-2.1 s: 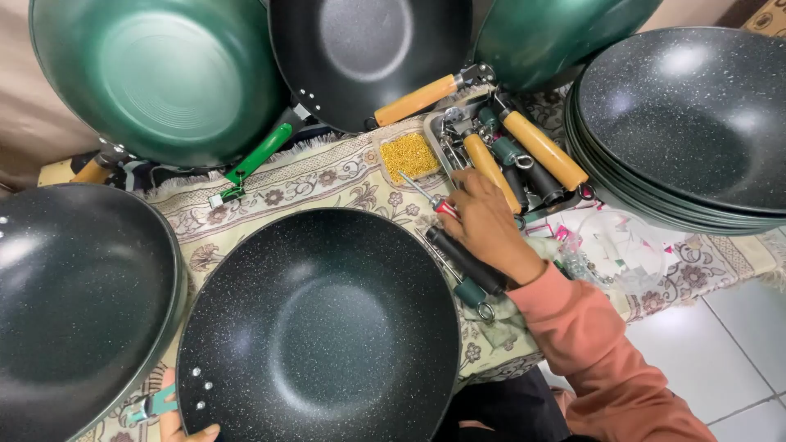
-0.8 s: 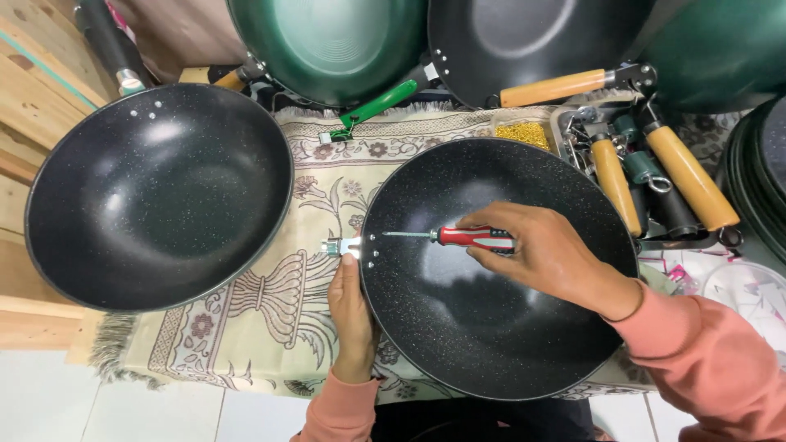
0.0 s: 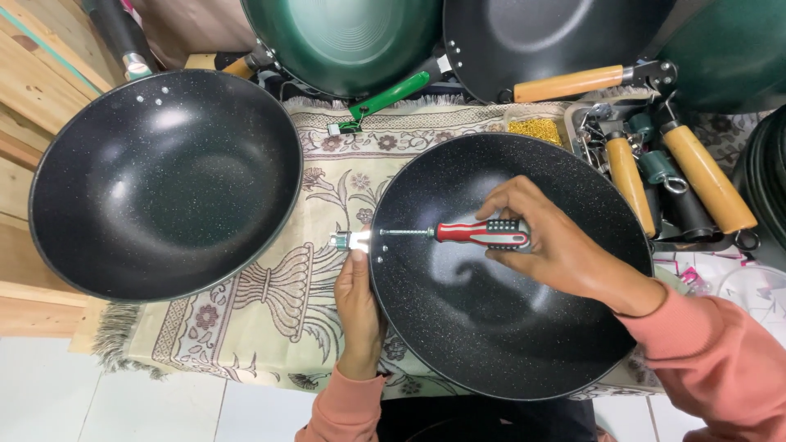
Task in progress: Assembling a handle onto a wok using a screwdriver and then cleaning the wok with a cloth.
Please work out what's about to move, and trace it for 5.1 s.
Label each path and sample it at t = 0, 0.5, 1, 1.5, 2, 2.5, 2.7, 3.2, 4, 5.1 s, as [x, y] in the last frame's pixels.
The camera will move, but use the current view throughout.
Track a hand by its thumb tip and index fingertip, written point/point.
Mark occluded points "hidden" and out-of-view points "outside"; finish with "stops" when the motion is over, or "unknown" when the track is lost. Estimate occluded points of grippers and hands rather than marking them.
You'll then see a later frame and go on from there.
flag-patterned screwdriver: [459, 232] [457, 232] [461, 230] [459, 232] [459, 233] [459, 234] [460, 232] [472, 248] [465, 244] [463, 240]
left hand: [349, 248]/[377, 242] [355, 248]/[373, 233] [365, 236]/[371, 227] [365, 235]/[367, 221] [367, 237]/[367, 222] [368, 237]/[367, 223] [368, 237]/[367, 223] [367, 257]/[367, 249] [376, 259]/[369, 250] [375, 259]/[368, 250]
right hand: [494, 255]/[480, 216] [499, 240]/[492, 219] [500, 247]/[498, 214] [504, 254]/[496, 213] [500, 252]/[496, 210] [500, 251]/[496, 212] [498, 248]/[506, 209] [502, 257]/[494, 229] [497, 250]/[488, 224] [516, 256]/[500, 223]

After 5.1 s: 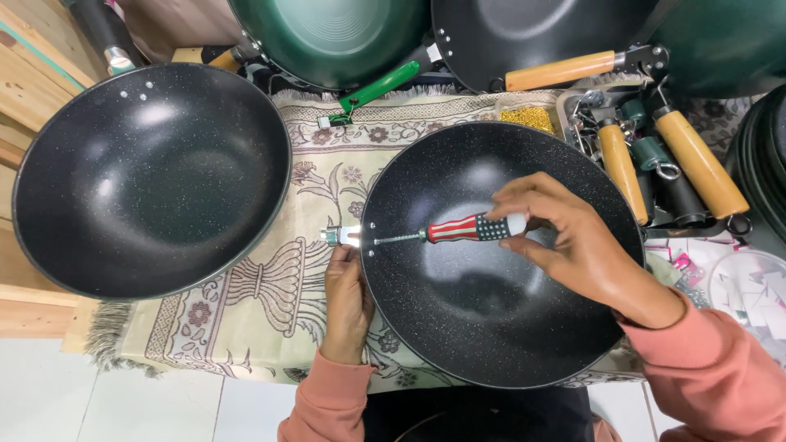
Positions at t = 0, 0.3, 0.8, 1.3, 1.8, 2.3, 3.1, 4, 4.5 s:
right hand: [505, 246]/[488, 214] [500, 236]/[492, 204] [498, 241]/[492, 206] [498, 239]/[493, 203] [498, 244]/[494, 209] [499, 248]/[499, 210] [494, 240]/[493, 207] [487, 249]/[485, 214] [488, 248]/[487, 217]

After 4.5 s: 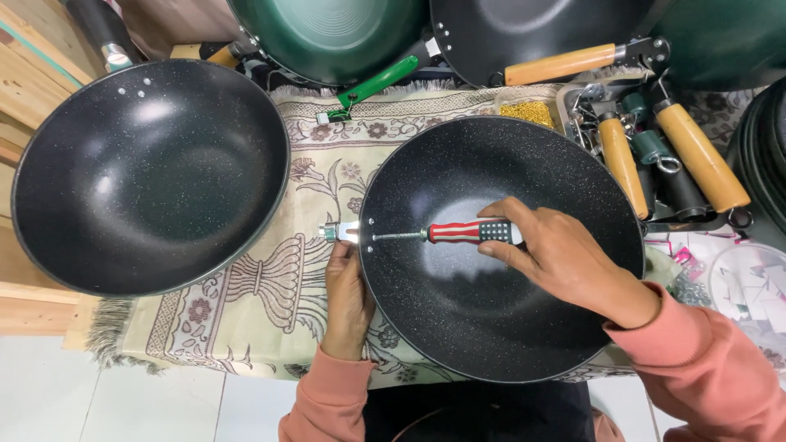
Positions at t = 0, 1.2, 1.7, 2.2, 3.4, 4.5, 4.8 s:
right hand: [487, 243]/[485, 212] [503, 258]/[492, 223] [491, 232]/[488, 200] [496, 238]/[494, 205] [496, 247]/[490, 212] [490, 251]/[487, 214] [493, 253]/[492, 215]

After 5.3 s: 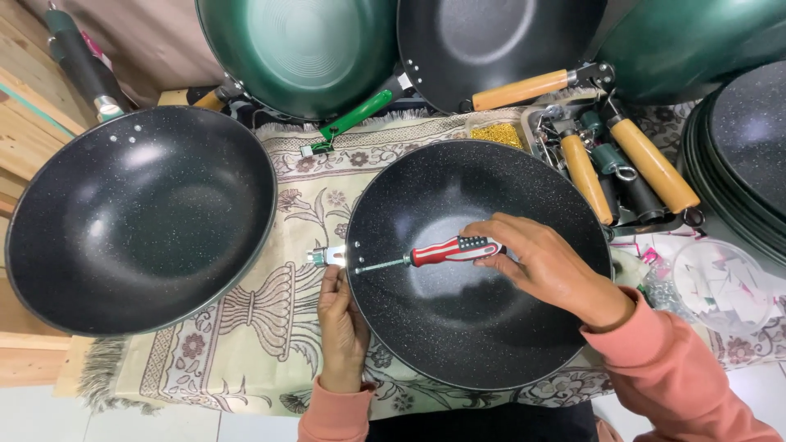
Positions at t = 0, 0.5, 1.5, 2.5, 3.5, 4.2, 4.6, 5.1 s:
black speckled wok with handle bracket: [478, 265] [479, 265] [469, 261] [458, 258] [407, 191] [408, 186] stops
flag-patterned screwdriver: [432, 254] [428, 254] [425, 257] [616, 208] [541, 215] [531, 234] stops
black handle grip: hidden hidden hidden [619, 260] [619, 260] [584, 220] [583, 228] [648, 264]
left hand: [346, 276]/[341, 272] [343, 273]/[338, 268] [344, 297]/[333, 288] [448, 374]/[474, 366] [464, 278]/[470, 261] [477, 275]/[490, 251] [482, 318]/[479, 306] [490, 286]/[492, 273]
right hand: [477, 259]/[461, 231] [473, 261]/[466, 229] [463, 259]/[456, 230] [673, 235]/[677, 205] [545, 258]/[544, 221] [560, 241]/[578, 212] [581, 255]/[594, 220] [661, 290]/[644, 257]

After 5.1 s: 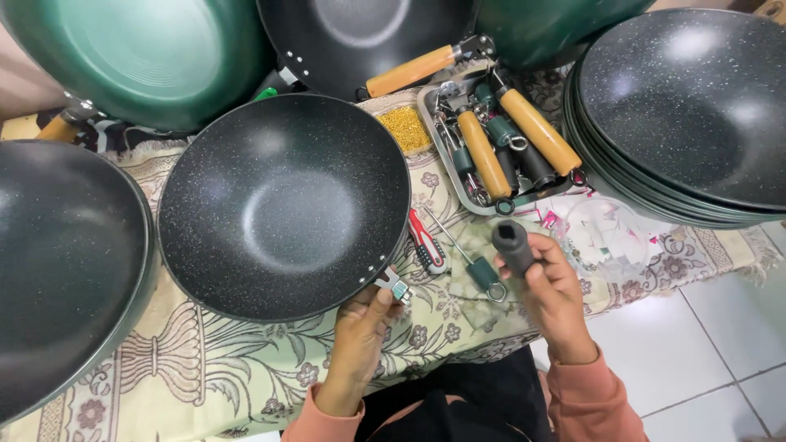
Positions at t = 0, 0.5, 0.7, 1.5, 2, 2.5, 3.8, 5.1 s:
black handle grip: [515, 249] [512, 267] [487, 285] [477, 305] [468, 309] [462, 307] [461, 289] [459, 276]
left hand: [386, 295]/[389, 279] [399, 282]/[399, 253] [398, 281]/[398, 255] [398, 280]/[405, 263] [398, 280]/[406, 260] [397, 279]/[406, 259] [439, 291]/[453, 272] [435, 264]/[450, 267]
right hand: [532, 269]/[518, 238] [534, 282]/[512, 255] [506, 308]/[506, 274] [487, 328]/[502, 306] [475, 332]/[490, 312] [466, 328]/[481, 310] [521, 291]/[520, 274] [486, 288]/[496, 247]

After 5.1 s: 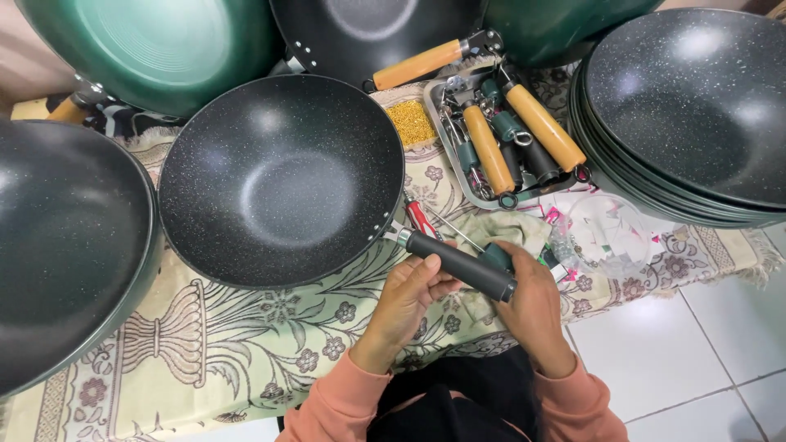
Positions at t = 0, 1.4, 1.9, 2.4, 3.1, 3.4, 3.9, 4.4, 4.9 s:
black handle grip: [461, 265] [460, 261] [463, 259] [463, 259] [475, 235] stops
green end cap with ring bolt: [495, 258] [554, 310] [537, 298] [537, 294] [547, 258] [547, 243] stops
left hand: [436, 253]/[451, 258] [434, 258]/[456, 242] [505, 312]/[497, 246] [516, 303]/[502, 250] [533, 262]/[505, 215] [535, 249]/[505, 206] stops
right hand: [487, 281]/[498, 240] [546, 332]/[552, 284] [527, 315]/[535, 274] [552, 327]/[574, 301] [583, 268]/[587, 252] [571, 271]/[592, 244] [588, 256]/[596, 237] [582, 260]/[588, 243] [586, 264]/[591, 258]

